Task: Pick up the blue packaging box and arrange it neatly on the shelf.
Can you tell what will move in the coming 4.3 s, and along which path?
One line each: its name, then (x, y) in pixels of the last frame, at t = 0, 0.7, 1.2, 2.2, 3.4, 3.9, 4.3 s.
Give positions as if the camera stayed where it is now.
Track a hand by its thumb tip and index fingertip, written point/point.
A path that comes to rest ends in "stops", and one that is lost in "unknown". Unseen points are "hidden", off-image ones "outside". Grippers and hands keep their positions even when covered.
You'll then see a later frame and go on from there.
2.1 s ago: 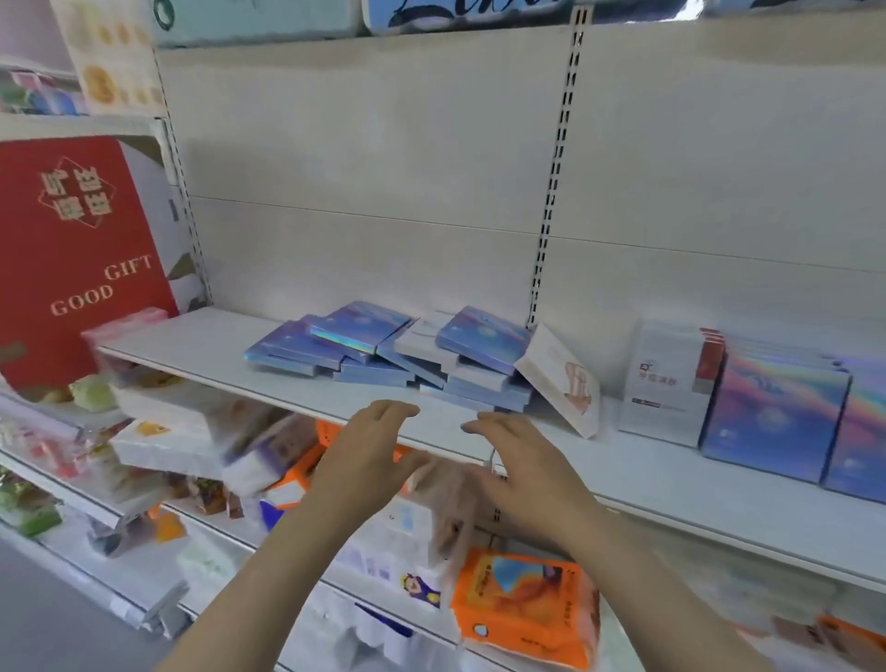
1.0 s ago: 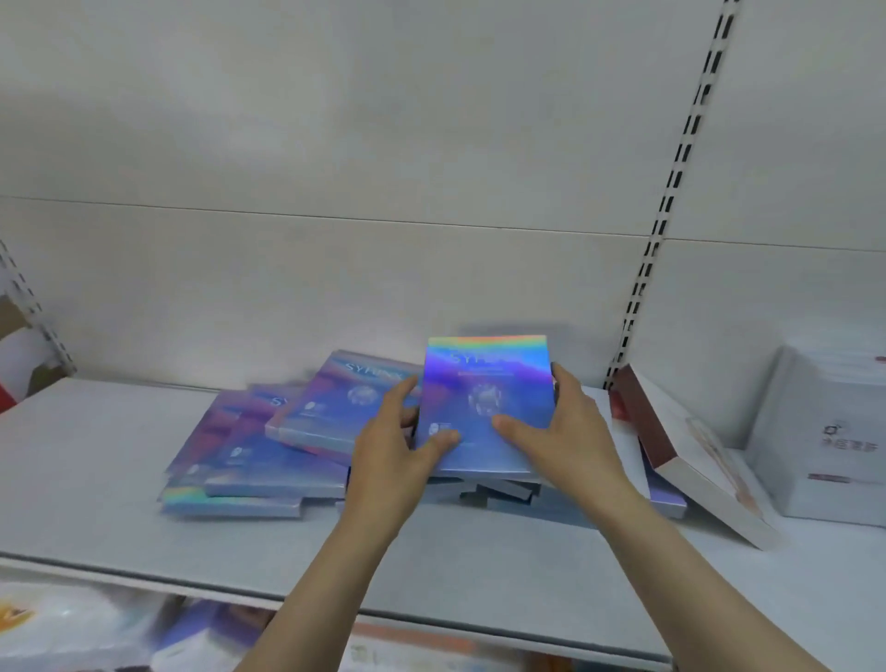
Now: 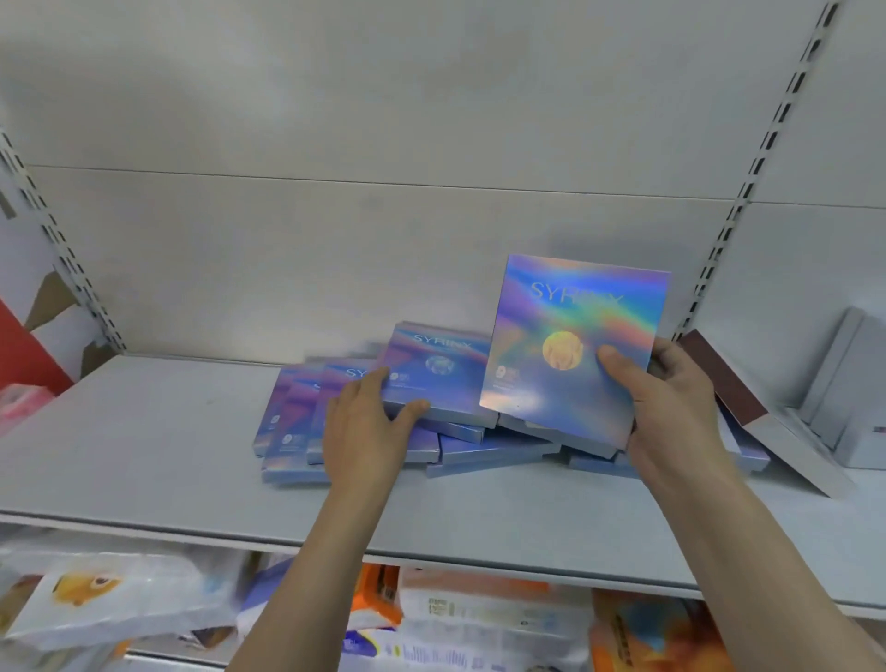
blue holographic SYRINX box: (573, 352) (537, 390) (697, 399) outside outside outside outside
blue holographic SYRINX box: (440, 371) (392, 417) (531, 411) outside outside outside outside
left hand: (422, 392)/(381, 367) (398, 435)/(365, 429) (466, 434)/(455, 427) outside outside outside outside
right hand: (601, 351)/(611, 334) (559, 394)/(569, 378) (808, 425)/(808, 397) outside outside outside outside

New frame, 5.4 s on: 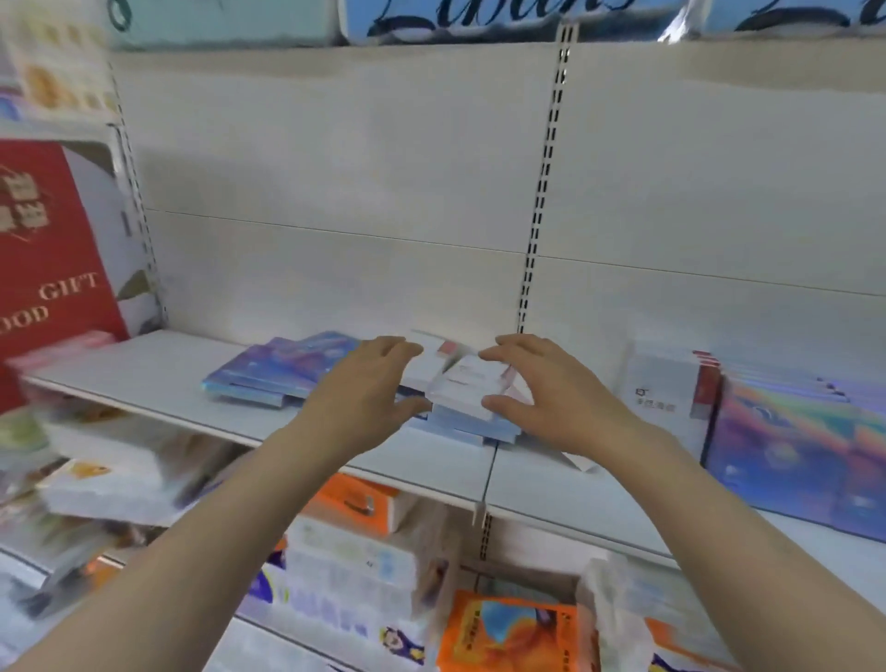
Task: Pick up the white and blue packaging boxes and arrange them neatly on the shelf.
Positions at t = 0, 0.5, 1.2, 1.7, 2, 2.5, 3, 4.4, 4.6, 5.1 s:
white box with red corner: (431, 358) (408, 353) (392, 337) (348, 371) (327, 385) (335, 395) (429, 396) (705, 428) (694, 427) (669, 424)
blue holographic SYRINX box: (325, 353) (325, 353) (332, 358) (305, 373) (286, 374) (287, 380) (313, 375) (630, 415) (696, 417) (776, 454)
left hand: (429, 396)/(421, 339) (390, 366)/(390, 346) (323, 357)/(296, 339) (297, 380)/(271, 351) (280, 394)/(244, 358) (276, 390)/(238, 399) (268, 339)/(268, 340) (600, 369)/(591, 364) (663, 375)/(651, 368) (667, 423)/(629, 401)
right hand: (486, 396)/(477, 348) (417, 354)/(440, 347) (399, 334)/(408, 331) (356, 370)/(368, 364) (338, 383)/(345, 374) (349, 390)/(355, 383) (441, 403)/(454, 390) (729, 410)/(754, 400) (742, 411)/(743, 404) (827, 445)/(823, 452)

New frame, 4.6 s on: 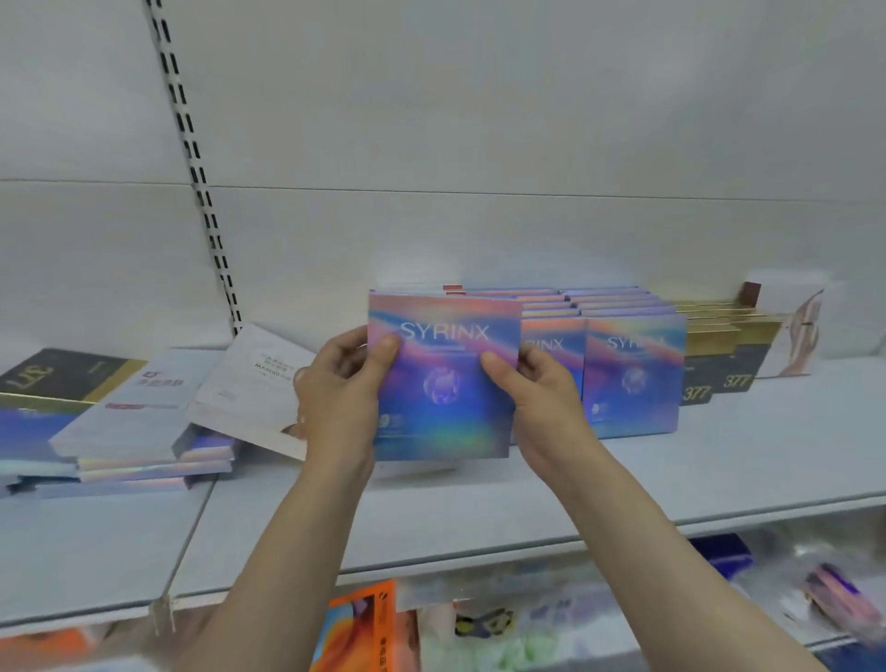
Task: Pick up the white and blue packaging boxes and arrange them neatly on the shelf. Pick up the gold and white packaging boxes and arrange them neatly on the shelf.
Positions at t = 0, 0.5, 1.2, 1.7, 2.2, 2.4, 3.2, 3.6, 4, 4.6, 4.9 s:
white box with red corner: (443, 387) (418, 389) (425, 375) stops
blue holographic SYRINX box: (443, 376) (531, 383) (532, 394) (532, 389) stops
white box with red corner: (138, 405) (138, 405) (138, 405) (138, 405) (138, 405) (138, 405) (138, 405) (138, 405) (139, 402) (49, 317) (77, 345)
gold and black 377 box: (66, 377) (66, 377) (66, 377) (66, 377) (66, 377) (66, 377) (66, 377) (66, 377) (66, 377) (48, 377) (45, 391)
left hand: (389, 339)/(377, 330) (422, 384)/(381, 366) (428, 372)/(388, 342) (426, 371)/(387, 346) (418, 385)/(354, 366) (381, 403)/(333, 370) outside (4, 452)/(12, 404) (119, 404)/(103, 396) outside outside
right hand: (483, 360)/(484, 349) (568, 366)/(567, 372) (516, 401)/(600, 347) (518, 397)/(599, 339) (538, 384)/(613, 338) (494, 370)/(498, 323) outside (152, 403)/(192, 358) (147, 379)/(184, 349) (70, 324)/(95, 307) (94, 356)/(127, 339)

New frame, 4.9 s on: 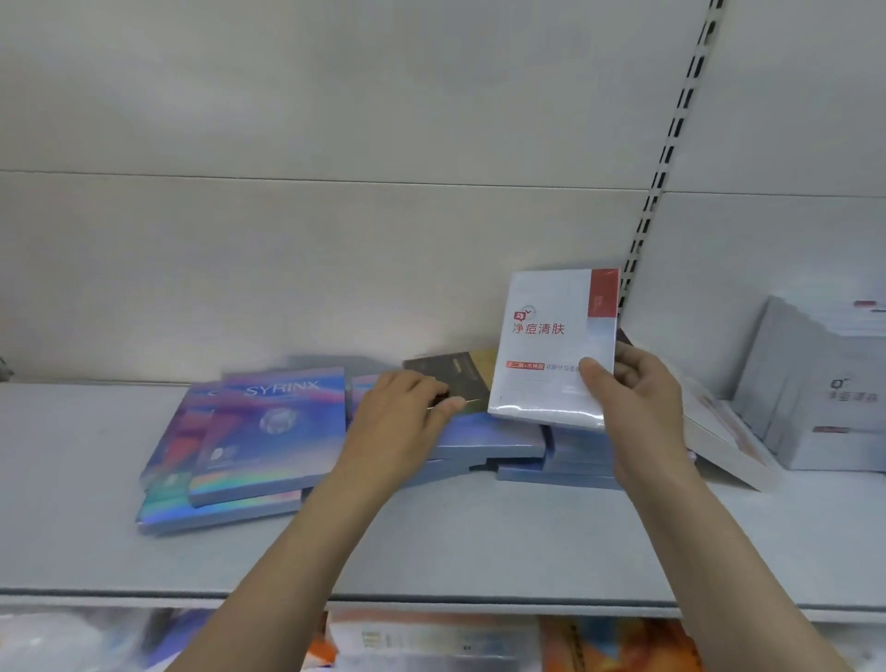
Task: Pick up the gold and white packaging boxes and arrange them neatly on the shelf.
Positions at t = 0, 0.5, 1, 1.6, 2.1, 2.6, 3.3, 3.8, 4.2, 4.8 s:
white box with red corner: (556, 346) (536, 393) (620, 437) outside outside (873, 435) (853, 411) (813, 408) stops
gold and black 377 box: (454, 380) (438, 414) (475, 408) (817, 478) (801, 425) outside outside outside outside outside
left hand: (454, 397)/(448, 389) (433, 425)/(397, 379) (457, 422)/(443, 414) (871, 511)/(821, 479) (829, 441)/(798, 425) (869, 398)/(780, 353) (868, 418)/(814, 363) outside outside outside
right hand: (584, 360)/(601, 344) (567, 410)/(592, 395) (655, 467)/(675, 444) outside outside outside outside outside outside outside

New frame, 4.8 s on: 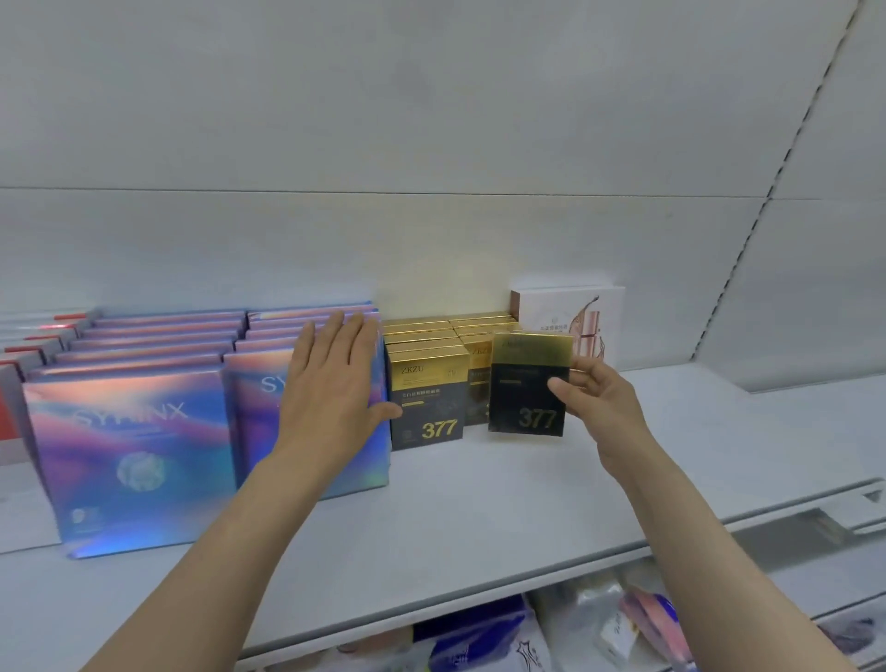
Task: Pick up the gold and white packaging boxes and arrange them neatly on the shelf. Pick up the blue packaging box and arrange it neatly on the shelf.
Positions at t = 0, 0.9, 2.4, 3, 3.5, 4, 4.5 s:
gold and black 377 box: (530, 384) (507, 389) stops
left hand: (398, 408)/(366, 322) (404, 414)/(379, 314) outside outside outside outside unknown
right hand: (549, 377)/(558, 358) (505, 368)/(544, 343) outside outside outside outside outside

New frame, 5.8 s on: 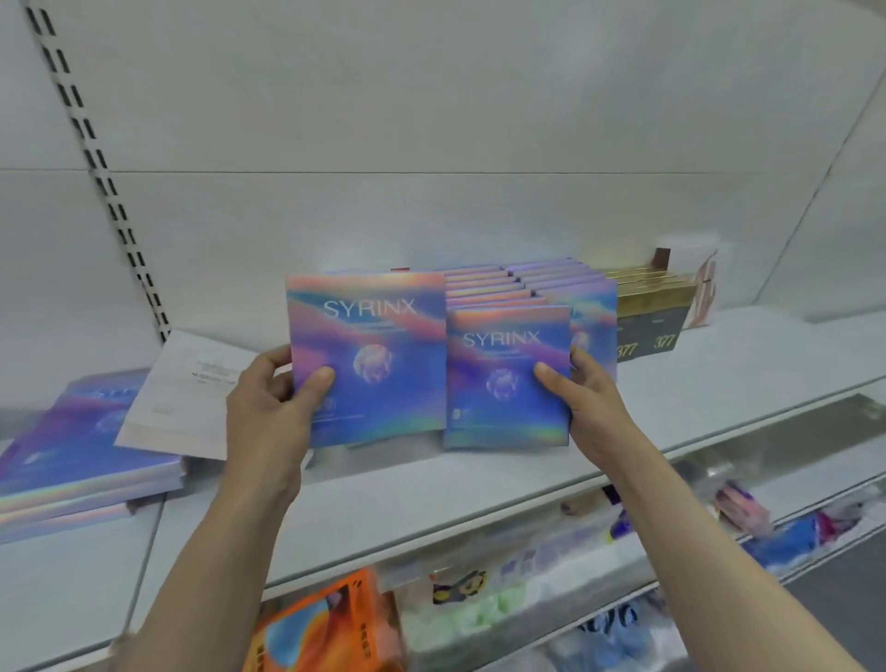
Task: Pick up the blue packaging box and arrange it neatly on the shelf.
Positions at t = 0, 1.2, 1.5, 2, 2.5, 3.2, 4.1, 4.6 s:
blue holographic SYRINX box: (507, 377) (611, 345) (614, 343) (632, 341) (630, 339) (635, 339) (666, 373) hidden
blue holographic SYRINX box: (368, 356) (469, 371) (468, 372) (481, 378) (476, 378) (474, 379) (486, 370) (486, 370)
left hand: (326, 369)/(309, 348) (475, 381)/(462, 369) (472, 379)/(461, 366) (503, 377)/(463, 323) (532, 389)/(490, 296) (532, 383)/(492, 293) (149, 397)/(76, 303) outside
right hand: (535, 367)/(535, 349) (577, 359)/(607, 333) (584, 352)/(614, 320) (568, 332)/(582, 274) (563, 330)/(564, 278) (558, 322)/(553, 270) (295, 328)/(264, 242) outside

